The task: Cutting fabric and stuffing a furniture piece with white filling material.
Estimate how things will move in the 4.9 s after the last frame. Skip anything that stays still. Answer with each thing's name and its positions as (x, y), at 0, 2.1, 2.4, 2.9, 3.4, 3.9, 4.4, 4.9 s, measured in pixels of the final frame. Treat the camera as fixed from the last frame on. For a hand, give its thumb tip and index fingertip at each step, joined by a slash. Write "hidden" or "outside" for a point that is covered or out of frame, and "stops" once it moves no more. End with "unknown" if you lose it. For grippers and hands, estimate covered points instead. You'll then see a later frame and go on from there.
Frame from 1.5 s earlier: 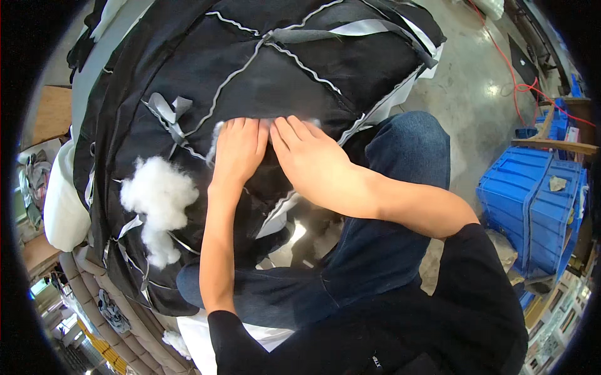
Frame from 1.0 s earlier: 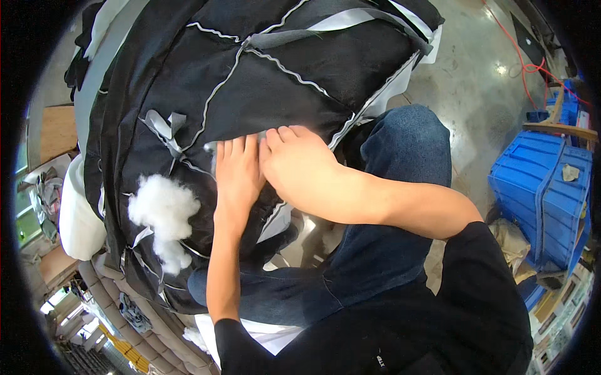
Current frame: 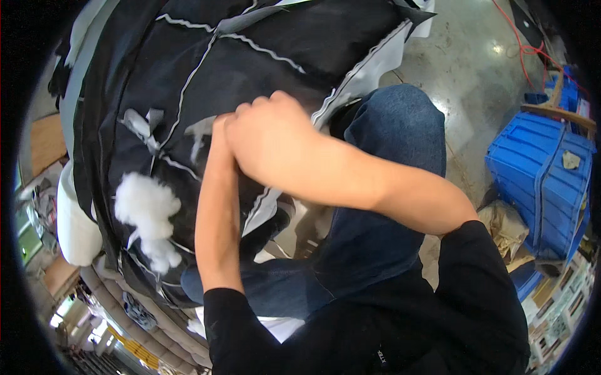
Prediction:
small tuft of white filling: hidden (266, 111) (290, 102) (300, 103) (281, 117) (292, 109) (280, 108) (259, 127)
left hand: (247, 130)/(244, 130) (254, 127)/(252, 104) (282, 105)/(294, 94) (302, 91)/(311, 95) (256, 142)/(260, 115) (280, 121)/(289, 107) (278, 111)/(273, 104) (259, 163)/(246, 132)
right hand: (248, 144)/(246, 134) (245, 87)/(247, 77) (262, 75)/(267, 71) (239, 72)/(251, 57) (242, 69)/(253, 52) (252, 71)/(254, 65) (261, 63)/(255, 56) (256, 110)/(260, 98)

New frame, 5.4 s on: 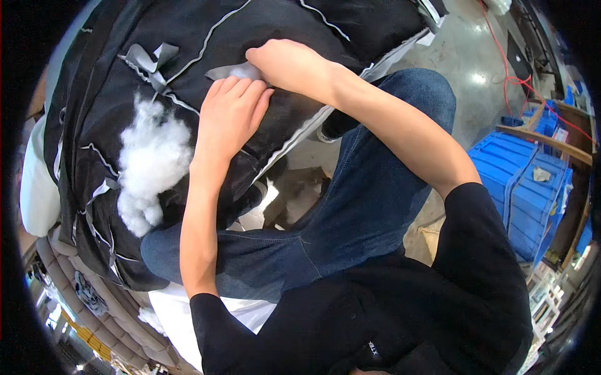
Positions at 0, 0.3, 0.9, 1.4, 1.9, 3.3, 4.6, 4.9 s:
large clump of white filling: (152, 161) (152, 161) (152, 161) (157, 178) (184, 162) (126, 164) stops
small tuft of white filling: hidden hidden hidden hidden hidden (204, 69) (225, 67) (218, 72)
left hand: (265, 95)/(260, 91) (249, 91)/(246, 83) (213, 90)/(211, 80) (159, 156)/(133, 129) (201, 138)/(166, 97) (168, 146)/(140, 128) (177, 137)/(147, 118) (171, 145)/(144, 124)
right hand: (263, 75)/(260, 67) (257, 92)/(244, 88) (219, 104)/(213, 95) (206, 102)/(209, 79) (196, 116)/(174, 104) (213, 66)/(205, 77) (230, 76)/(221, 71) (238, 73)/(222, 68)

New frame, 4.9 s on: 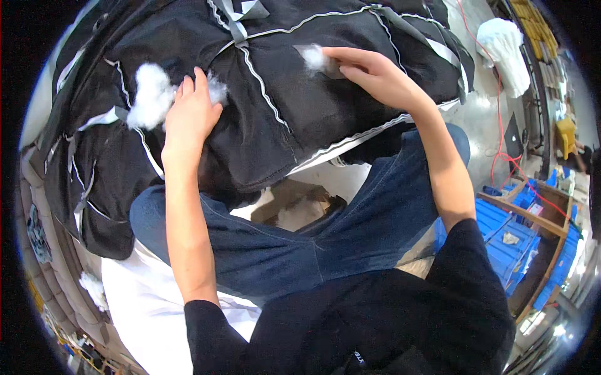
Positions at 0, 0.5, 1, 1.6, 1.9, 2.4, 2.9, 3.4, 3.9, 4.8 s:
large clump of white filling: (161, 96) (163, 96) (222, 88) (211, 87) (191, 91) (194, 95) (191, 107) stops
small tuft of white filling: hidden hidden hidden (313, 65) (327, 67) hidden hidden hidden hidden hidden
left hand: (213, 103)/(197, 67) (217, 102)/(200, 68) (238, 87)/(229, 34) (278, 92)/(273, 67) (246, 95)/(245, 82) (252, 98)/(251, 79) (322, 83)/(321, 62) (315, 79)/(307, 64) (343, 58)/(342, 49) (256, 145)/(262, 104)
right hand: (334, 71)/(318, 58) (306, 70)/(297, 55) (320, 87)/(313, 58) (345, 57)/(339, 52) (342, 68)/(336, 62) (320, 72)/(314, 73) (330, 70)/(333, 68) (324, 88)/(319, 82) (322, 102)/(348, 75) (336, 12)/outside

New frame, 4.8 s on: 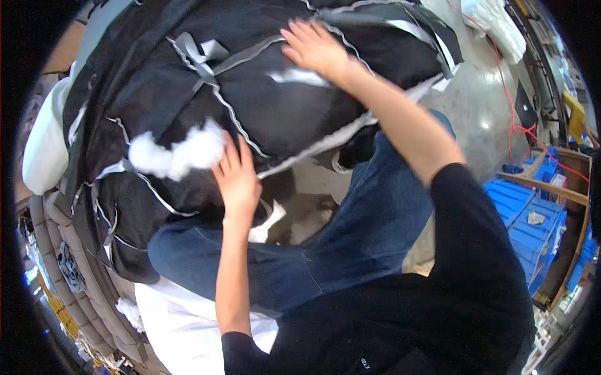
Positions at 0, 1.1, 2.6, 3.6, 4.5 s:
large clump of white filling: (177, 154) (177, 154) (212, 206) (221, 209) (209, 218)
left hand: (248, 171)/(242, 135) (239, 156)/(236, 150) (200, 162)/(197, 147) (219, 164)/(211, 145) (208, 158)/(203, 147)
right hand: (282, 32)/(282, 12) (232, 72)/(238, 46) (357, 104)/(359, 94) (349, 77)/(364, 55) (351, 116)/(361, 89)

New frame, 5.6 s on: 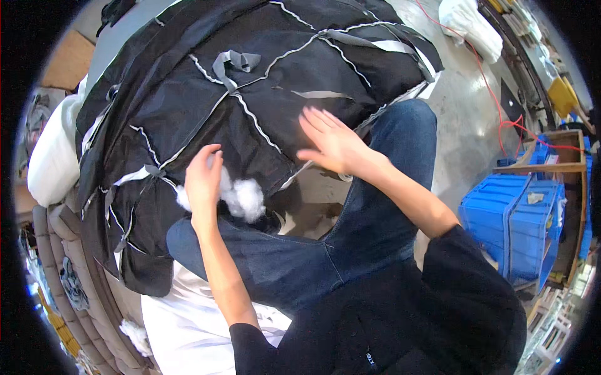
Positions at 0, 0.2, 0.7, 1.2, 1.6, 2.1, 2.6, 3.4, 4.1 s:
large clump of white filling: (233, 195) (191, 160) (204, 141) (218, 122) (218, 122) (148, 130) (240, 94) (211, 141) (232, 147)
small tuft of white filling: hidden hidden hidden hidden hidden hidden hidden (308, 48) (277, 85)
left hand: (218, 154)/(215, 147) (135, 121)/(140, 114) (197, 112)/(187, 98) (241, 82)/(237, 75) (267, 91)/(261, 98) (154, 145)/(131, 133) (228, 128)/(217, 110) (211, 136)/(212, 128) (229, 142)/(230, 129)
right hand: (303, 153)/(305, 118) (422, 167)/(407, 161) (386, 251)/(390, 253) (376, 241)/(386, 251) (377, 234)/(387, 236) (382, 228)/(383, 233) (382, 132)/(381, 115) (322, 59)/(318, 58) (285, 105)/(286, 99)

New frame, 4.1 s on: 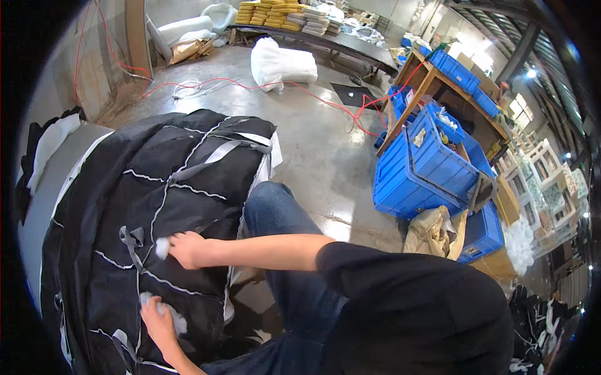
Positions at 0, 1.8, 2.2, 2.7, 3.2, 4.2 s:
large clump of white filling: (167, 314) hidden (113, 354) (116, 364) stops
red and yellow scissors: hidden (348, 276) (336, 281) (327, 285) (329, 283) (357, 134)
left hand: (164, 311)/(157, 301) (87, 326)/(80, 328) (109, 359)/(91, 365) (144, 359)/(126, 344) outside (246, 349)/(255, 349)
right hand: (179, 259)/(177, 254) (169, 259)/(170, 258) (202, 288)/(195, 282) (338, 293)/(345, 289) (331, 290)/(339, 283) (366, 129)/(353, 134)

